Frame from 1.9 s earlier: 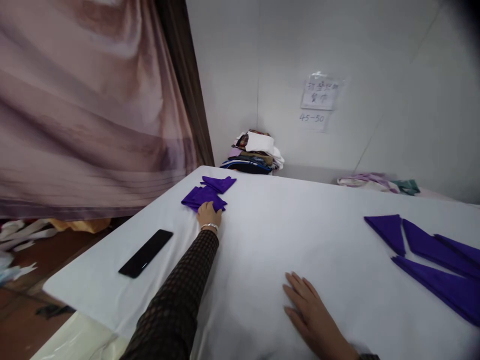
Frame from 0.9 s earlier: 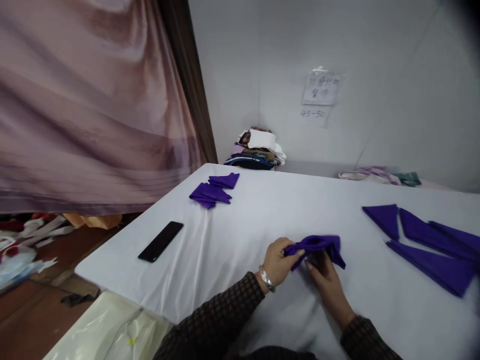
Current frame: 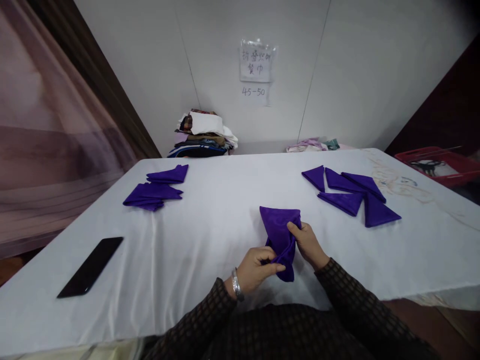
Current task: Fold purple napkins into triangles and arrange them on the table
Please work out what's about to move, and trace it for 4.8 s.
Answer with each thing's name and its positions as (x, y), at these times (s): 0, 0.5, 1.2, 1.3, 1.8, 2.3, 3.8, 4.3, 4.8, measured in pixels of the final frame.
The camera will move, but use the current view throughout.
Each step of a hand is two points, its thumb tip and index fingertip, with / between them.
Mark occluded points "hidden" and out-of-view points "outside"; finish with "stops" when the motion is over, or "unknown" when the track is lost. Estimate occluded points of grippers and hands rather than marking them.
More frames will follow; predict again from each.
purple napkin: (281, 236) (267, 227) (281, 232) (281, 232) (287, 234) (262, 242) (258, 230) (257, 218) (256, 207)
left hand: (285, 267)/(277, 271) (216, 214)/(221, 220) (268, 270)/(265, 243) (259, 259)/(259, 247) (259, 268)/(260, 261) (211, 214)/(208, 217) (222, 232)/(221, 233) (222, 190)/(223, 187) (223, 189)/(224, 182)
right hand: (287, 223)/(284, 229) (300, 230)/(296, 228) (309, 216)/(305, 210) (312, 218)/(306, 212) (324, 217)/(314, 213) (332, 192)/(328, 189) (307, 226)/(303, 230) (293, 193)/(293, 194) (288, 189)/(284, 181)

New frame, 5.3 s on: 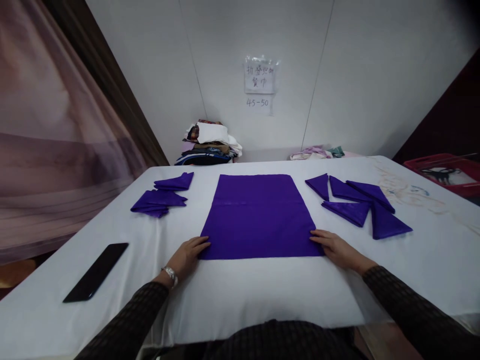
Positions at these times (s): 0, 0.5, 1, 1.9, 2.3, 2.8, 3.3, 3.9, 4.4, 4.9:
purple napkin: (259, 215) (260, 217) (258, 218) (265, 222) (270, 265) (269, 232) (270, 228) stops
left hand: (197, 252)/(210, 244) (203, 244)/(208, 244) (207, 246)/(210, 245) (205, 258)/(212, 256) (202, 277)/(206, 287) (222, 208)/(217, 219) (219, 201)/(219, 214) (218, 205)/(217, 210) (219, 206)/(215, 205) (255, 243)/(252, 228)
right hand: (323, 246)/(309, 240) (325, 247)/(316, 244) (316, 243)/(310, 243) (332, 235)/(328, 235) (347, 272)/(348, 277) (313, 210)/(317, 215) (308, 204)/(311, 208) (314, 207)/(314, 202) (313, 208)/(314, 201) (274, 253)/(272, 234)

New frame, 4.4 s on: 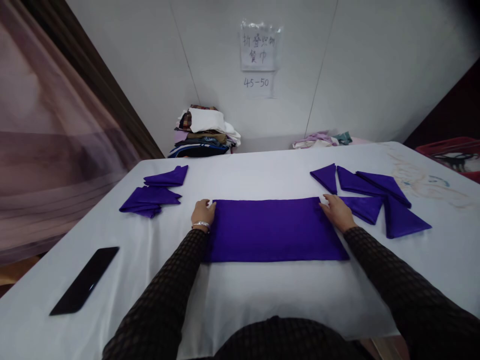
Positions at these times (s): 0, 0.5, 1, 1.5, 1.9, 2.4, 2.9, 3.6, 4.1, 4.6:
left hand: (215, 203)/(211, 202) (255, 245)/(253, 227) (257, 242)/(254, 225) (251, 255)/(245, 233) (201, 249)/(196, 239) (261, 257)/(258, 235) (252, 225)/(248, 215) (245, 214)/(236, 202) (232, 206)/(226, 197) unknown
right hand: (320, 204)/(320, 196) (277, 256)/(274, 234) (316, 250)/(317, 229) (271, 272)/(268, 245) (272, 272)/(268, 246) (278, 268)/(276, 243) (311, 241)/(312, 221) (300, 205)/(304, 196) unknown

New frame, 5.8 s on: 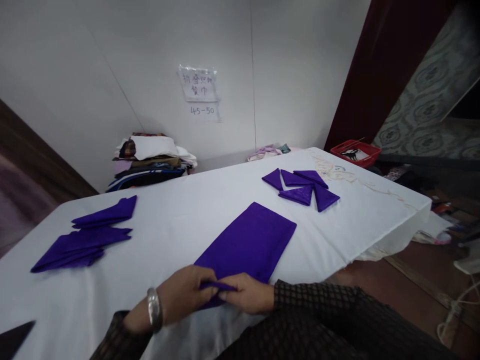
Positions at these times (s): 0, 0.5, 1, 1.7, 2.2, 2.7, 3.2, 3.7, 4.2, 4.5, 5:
purple napkin: (246, 250) (245, 258) (244, 260) (205, 231) (213, 200) (224, 241) (224, 241) (229, 240) stops
left hand: (213, 288)/(218, 290) (193, 250)/(209, 270) (205, 301)/(214, 280) (171, 212)/(169, 216) (140, 212)/(144, 209) (144, 285)/(158, 274) (167, 244)/(165, 240) (167, 235)/(167, 235) (170, 229)/(171, 230) (171, 229)/(167, 227) (185, 236)/(180, 227)
right hand: (218, 300)/(211, 296) (250, 270)/(242, 271) (233, 294)/(229, 306) (275, 224)/(270, 225) (285, 197)/(276, 192) (281, 255)/(269, 246) (250, 251)/(246, 235) (266, 236)/(263, 222) (268, 237)/(264, 224) (262, 226)/(260, 214) (193, 247)/(196, 229)

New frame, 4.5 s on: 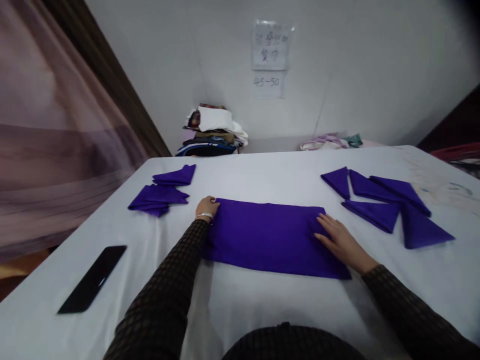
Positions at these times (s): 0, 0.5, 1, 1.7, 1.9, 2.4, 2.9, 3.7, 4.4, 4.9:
left hand: (220, 203)/(216, 199) (230, 214)/(226, 203) (231, 213)/(227, 203) (258, 263)/(257, 239) (260, 266)/(259, 242) (243, 264)/(240, 242) (217, 271)/(213, 251) (210, 263)/(213, 247) (233, 213)/(227, 203) (233, 212)/(227, 203)
right hand: (317, 236)/(314, 220) (238, 231)/(242, 212) (313, 220)/(319, 208) (281, 277)/(278, 249) (285, 280)/(282, 253) (322, 286)/(320, 255) (257, 303)/(252, 269) (320, 293)/(316, 262) (253, 254)/(253, 228) (245, 218)/(249, 206)

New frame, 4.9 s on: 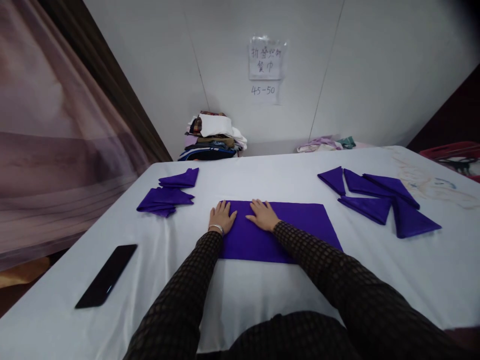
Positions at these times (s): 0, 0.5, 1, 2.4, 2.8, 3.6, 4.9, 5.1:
purple napkin: (276, 230) (276, 230) (276, 230) (281, 236) (291, 262) (306, 230) stops
left hand: (236, 211)/(229, 203) (234, 208)/(229, 201) (218, 261)/(229, 246) (256, 288)/(273, 273) (268, 281)/(273, 269) (278, 219)/(273, 224) (275, 215)/(273, 218) (274, 216)/(273, 216)
right hand: (247, 216)/(250, 205) (315, 226)/(318, 213) (314, 273)/(301, 253) (278, 301)/(266, 268) (290, 316)/(275, 312) (331, 226)/(327, 222) (332, 221)/(334, 209) (332, 221)/(336, 209)

